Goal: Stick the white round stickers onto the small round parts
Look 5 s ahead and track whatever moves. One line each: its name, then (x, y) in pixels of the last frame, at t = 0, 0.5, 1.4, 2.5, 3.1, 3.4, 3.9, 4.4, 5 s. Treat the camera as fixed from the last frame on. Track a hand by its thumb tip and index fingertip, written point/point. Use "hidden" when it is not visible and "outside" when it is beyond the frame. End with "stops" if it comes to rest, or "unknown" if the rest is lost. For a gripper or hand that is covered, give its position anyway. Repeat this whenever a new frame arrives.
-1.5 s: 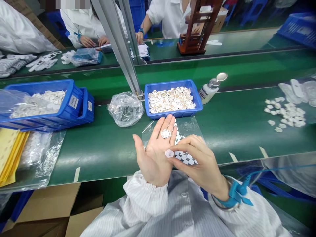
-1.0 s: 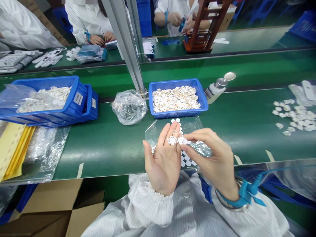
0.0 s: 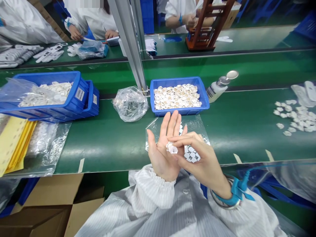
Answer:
small round white plastic part: (169, 146) (170, 149) (169, 150) (171, 149) (172, 149) (174, 148) (181, 147) (284, 130) (284, 123)
white round sticker: (173, 149) (178, 149) (170, 151) (172, 149) (173, 149) (174, 148) (181, 147) (284, 130) (284, 123)
left hand: (148, 128)/(167, 112) (148, 128)/(168, 111) (147, 130)/(167, 112) (148, 129)/(172, 112) (149, 128)/(175, 112) (151, 126)/(175, 111) (159, 124)/(181, 113) (163, 125)/(171, 121) (183, 92)/(182, 91)
right hand: (174, 155)/(174, 149) (179, 152)/(181, 146) (170, 153)/(170, 150) (172, 153)/(173, 148) (173, 153)/(174, 148) (172, 153)/(175, 147) (178, 148)/(183, 146) (266, 122)/(265, 123) (284, 118)/(279, 123)

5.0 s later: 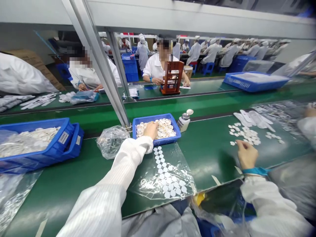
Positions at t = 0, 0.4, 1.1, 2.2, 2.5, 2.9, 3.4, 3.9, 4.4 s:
small round white plastic part: hidden hidden (167, 162) (168, 168) (170, 171) (172, 174) (173, 173) (173, 170) (174, 170)
left hand: (161, 127)/(160, 126) (163, 131)/(167, 129) (168, 161)/(168, 153) (168, 175)/(171, 163) (169, 177)/(173, 165) (172, 180)/(177, 168) (172, 180)/(178, 168) (175, 173)/(176, 165) (174, 171)/(175, 164)
right hand: (237, 139)/(236, 142) (199, 146)/(196, 146) (171, 161)/(170, 159) (174, 170)/(171, 170) (174, 171)/(173, 173) (176, 172)/(179, 177) (177, 173)/(178, 175) (176, 170)/(178, 175) (177, 170)/(179, 173)

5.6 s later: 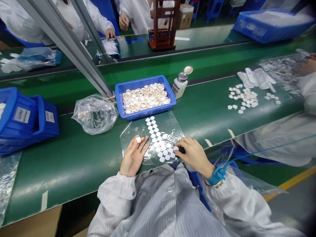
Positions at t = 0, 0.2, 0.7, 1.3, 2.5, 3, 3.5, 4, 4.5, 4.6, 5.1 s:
small round white plastic part: (138, 140) (138, 140) (145, 133) (101, 134) hidden (114, 171) (115, 173) hidden hidden hidden (135, 159)
white round sticker: (176, 149) (175, 148) (159, 157) (140, 153) (145, 155) (142, 155) (143, 154) (141, 155) (141, 154) (141, 153) (143, 147)
left hand: (136, 140)/(138, 136) (136, 140)/(138, 136) (143, 134)/(144, 130) (125, 131)/(124, 124) (121, 138)/(124, 126) (140, 156)/(142, 141) (141, 158)/(142, 143) (140, 160)/(139, 143) (137, 158)/(136, 143) (137, 158)/(136, 142) (142, 152)/(139, 134)
right hand: (176, 149)/(175, 147) (176, 148)/(176, 148) (163, 155)/(159, 156) (143, 154)/(144, 150) (147, 154)/(147, 152) (145, 156)/(143, 156) (146, 154)/(144, 155) (145, 153)/(144, 153) (143, 153)/(144, 151) (144, 153)/(145, 151) (145, 159)/(147, 143)

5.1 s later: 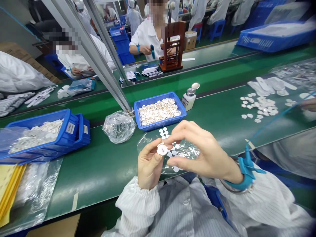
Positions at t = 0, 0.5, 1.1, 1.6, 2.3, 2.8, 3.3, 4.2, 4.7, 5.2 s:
small round white plastic part: (162, 149) (177, 133) (250, 120) stops
white round sticker: (162, 149) (175, 134) (250, 120) hidden hidden hidden hidden hidden hidden hidden
small round white plastic part: hidden hidden hidden hidden (171, 130) (165, 143) (166, 148) (164, 147) (163, 150) (165, 152)
left hand: (161, 153)/(159, 139) (178, 139)/(171, 128) (152, 124)/(152, 123) (164, 107)/(162, 106) (169, 130)/(172, 129) (167, 148)/(164, 136) (162, 140)/(172, 156) (167, 152)/(163, 140) (170, 156)/(162, 146) (172, 159)/(165, 149)
right hand: (165, 157)/(165, 145) (174, 137)/(174, 137) (254, 118)/(257, 118) (242, 118)/(240, 121) (175, 131)/(173, 127) (172, 148)/(166, 148) (169, 151)/(163, 145) (165, 143)/(171, 143) (170, 149)/(166, 150) (170, 148)/(168, 151)

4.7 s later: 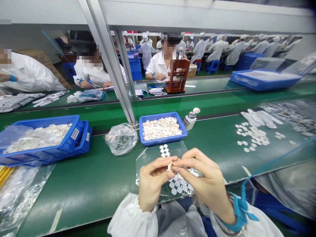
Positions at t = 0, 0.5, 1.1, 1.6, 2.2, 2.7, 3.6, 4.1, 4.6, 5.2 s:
small round white plastic part: (170, 167) (172, 169) (174, 166) (164, 159) (160, 163) (162, 166) (164, 155) (166, 158) (171, 167) (174, 170)
white round sticker: hidden hidden hidden hidden hidden (181, 176) (166, 176) (178, 171) stops
left hand: (177, 173)/(170, 163) (178, 176)/(172, 166) (180, 173)/(173, 161) (165, 159)/(161, 155) (160, 164)/(160, 160) (161, 166)/(161, 163) (161, 155)/(162, 150) (162, 161)/(165, 151) (168, 170)/(170, 159) (174, 175)/(172, 162)
right hand: (176, 166)/(174, 167) (177, 165)/(175, 168) (178, 162)/(180, 167) (214, 173)/(215, 175) (193, 177)/(192, 175) (183, 175)/(183, 176) (167, 180)/(167, 172) (176, 174)/(177, 168) stops

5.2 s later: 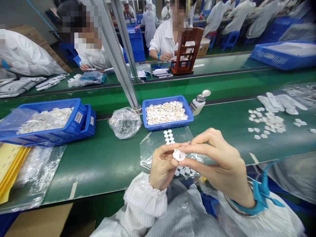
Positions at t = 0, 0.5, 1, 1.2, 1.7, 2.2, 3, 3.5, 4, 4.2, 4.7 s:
small round white plastic part: (178, 155) (179, 154) (175, 152) (175, 152) (176, 151) (171, 139) hidden hidden (257, 129) stops
white round sticker: (180, 156) (180, 155) (177, 153) (176, 152) (176, 151) (171, 139) hidden hidden (257, 129) stops
small round white plastic part: hidden hidden hidden hidden hidden hidden hidden hidden (181, 122) (181, 133) (182, 143)
left hand: (178, 161)/(176, 146) (179, 159)/(177, 146) (174, 157)/(171, 144) (173, 155)/(171, 143) (176, 154)/(172, 143) (175, 140)/(173, 134) (194, 139)/(191, 134) (175, 109)/(173, 107) (182, 122)/(186, 118) (186, 136)/(187, 129) (190, 150)/(188, 138)
right hand: (180, 157)/(180, 152) (181, 157)/(180, 151) (177, 154)/(178, 149) (177, 153)/(177, 147) (180, 149)/(178, 148) (176, 141)/(175, 138) (224, 128)/(225, 127) (239, 125)/(242, 127) (203, 128)/(201, 123) (187, 134)/(184, 130) (189, 141)/(188, 143)

